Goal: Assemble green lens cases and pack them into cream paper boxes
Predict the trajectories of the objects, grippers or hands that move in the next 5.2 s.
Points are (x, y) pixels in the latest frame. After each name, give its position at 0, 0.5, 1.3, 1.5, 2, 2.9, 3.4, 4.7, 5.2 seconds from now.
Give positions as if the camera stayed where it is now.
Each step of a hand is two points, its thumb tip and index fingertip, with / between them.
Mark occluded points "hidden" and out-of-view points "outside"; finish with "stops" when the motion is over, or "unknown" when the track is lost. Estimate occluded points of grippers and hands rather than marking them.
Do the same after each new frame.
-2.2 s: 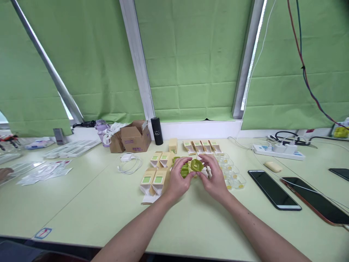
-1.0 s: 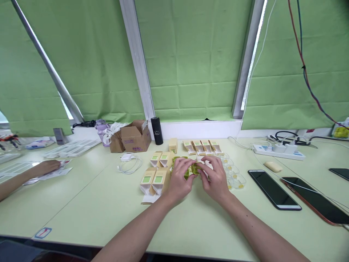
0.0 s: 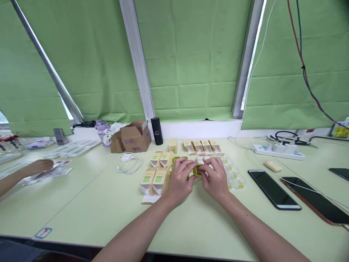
green lens case lid: (197, 170) (197, 169) (196, 169) (196, 168) (194, 167) (185, 159) (186, 158) (183, 155) (180, 155)
left hand: (194, 173)/(199, 164) (192, 172)/(198, 163) (191, 171)/(197, 162) (191, 171)/(197, 162) (190, 169)/(195, 160) (186, 163)/(183, 152) (186, 163)/(183, 152) (183, 157)/(181, 161) (177, 156)/(180, 160)
right hand: (203, 168)/(198, 171) (203, 168)/(198, 171) (202, 169)/(198, 171) (202, 169)/(198, 172) (202, 169)/(198, 172) (196, 175)/(193, 176) (194, 175)/(192, 175) (196, 173)/(194, 175) (196, 173)/(196, 179)

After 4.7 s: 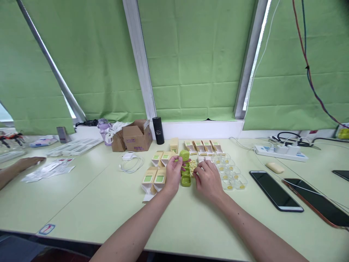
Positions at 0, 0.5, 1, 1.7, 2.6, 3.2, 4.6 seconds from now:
green lens case lid: (184, 155) (181, 154) (176, 148) (176, 177) (176, 182) stops
left hand: (185, 156)/(182, 160) (178, 155)/(182, 159) (174, 152)/(174, 154) (173, 179)/(173, 183) (173, 184)/(171, 191) (174, 184)/(172, 191) (174, 148)/(167, 143)

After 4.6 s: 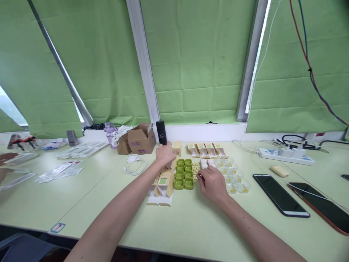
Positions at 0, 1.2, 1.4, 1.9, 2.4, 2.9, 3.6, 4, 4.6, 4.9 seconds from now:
cream paper box: (177, 148) (184, 147) (194, 152) (208, 190) (207, 190) (206, 189) (208, 190) (208, 191) (209, 186) (201, 167)
left hand: (177, 151)/(171, 146) (186, 145)/(180, 141) (192, 152)/(187, 145) (203, 195)/(205, 181) (198, 191)/(201, 175) (206, 198)/(204, 175) (197, 188)/(198, 174) (202, 196)/(202, 180) (210, 195)/(203, 181) (198, 174)/(195, 160)
right hand: (200, 175)/(199, 179) (214, 163)/(211, 163) (221, 161)/(218, 160) (221, 172)/(215, 170) (217, 178)/(209, 175) (214, 176)/(207, 174) (217, 175)/(210, 174) (219, 173)/(213, 173) (222, 172)/(217, 171) (217, 165)/(215, 165)

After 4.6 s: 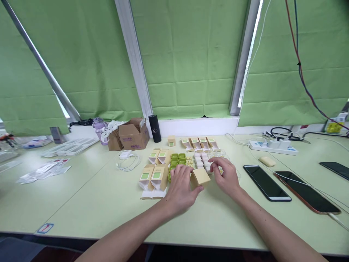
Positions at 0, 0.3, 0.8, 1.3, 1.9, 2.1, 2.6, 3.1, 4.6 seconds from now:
cream paper box: (200, 178) (192, 160) (191, 164) (191, 165) (192, 166) (192, 166) (192, 166) (192, 165) (188, 164)
left hand: (203, 187)/(196, 174) (190, 167)/(187, 154) (186, 170)/(190, 162) (185, 170)/(192, 165) (185, 172)/(193, 165) (186, 173)/(193, 165) (185, 173)/(191, 163) (186, 172)/(190, 164) (186, 173)/(186, 155)
right hand: (214, 164)/(209, 164) (209, 158)/(207, 158) (196, 171)/(196, 160) (197, 173)/(196, 160) (197, 175)/(198, 161) (197, 174)/(199, 161) (202, 171)/(201, 159) (208, 160)/(210, 153) (203, 170)/(201, 173)

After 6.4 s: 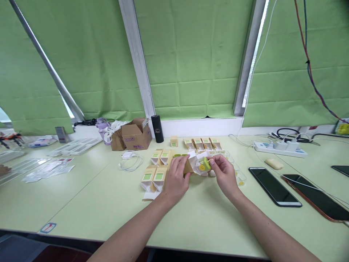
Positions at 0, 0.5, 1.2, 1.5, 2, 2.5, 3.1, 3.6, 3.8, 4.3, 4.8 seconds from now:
cream paper box: (190, 164) (188, 156) (186, 160) (186, 160) (192, 159) (195, 161) (198, 158) stops
clear lens case with green lid: (203, 166) (204, 182) (203, 192) stops
left hand: (187, 171)/(190, 155) (188, 165)/(180, 150) (186, 160)/(178, 150) (183, 158)/(181, 154) (185, 159)/(187, 157) (188, 161)/(188, 159) (196, 171)/(192, 155) (195, 170)/(192, 155) (195, 170)/(192, 155) (195, 172)/(192, 156) (192, 178)/(192, 156)
right hand: (210, 159)/(210, 163) (202, 172)/(206, 175) (202, 186)/(202, 188) (201, 171)/(203, 175) (199, 167)/(196, 162) (199, 168)/(197, 163) (201, 164)/(199, 159) (199, 167)/(198, 160) (198, 167)/(197, 161) (198, 167)/(196, 161) (200, 164)/(197, 160)

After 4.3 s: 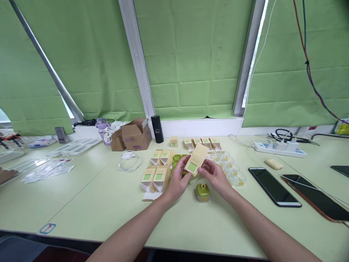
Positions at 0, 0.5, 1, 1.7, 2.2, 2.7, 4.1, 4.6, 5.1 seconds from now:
left hand: (195, 172)/(192, 156) (192, 178)/(192, 156) (189, 175)/(190, 157) (185, 166)/(191, 159) (187, 169)/(189, 159) (194, 172)/(190, 160) (190, 163)/(190, 158) (189, 164)/(193, 163) (188, 162)/(192, 160)
right hand: (197, 168)/(196, 162) (200, 165)/(196, 160) stops

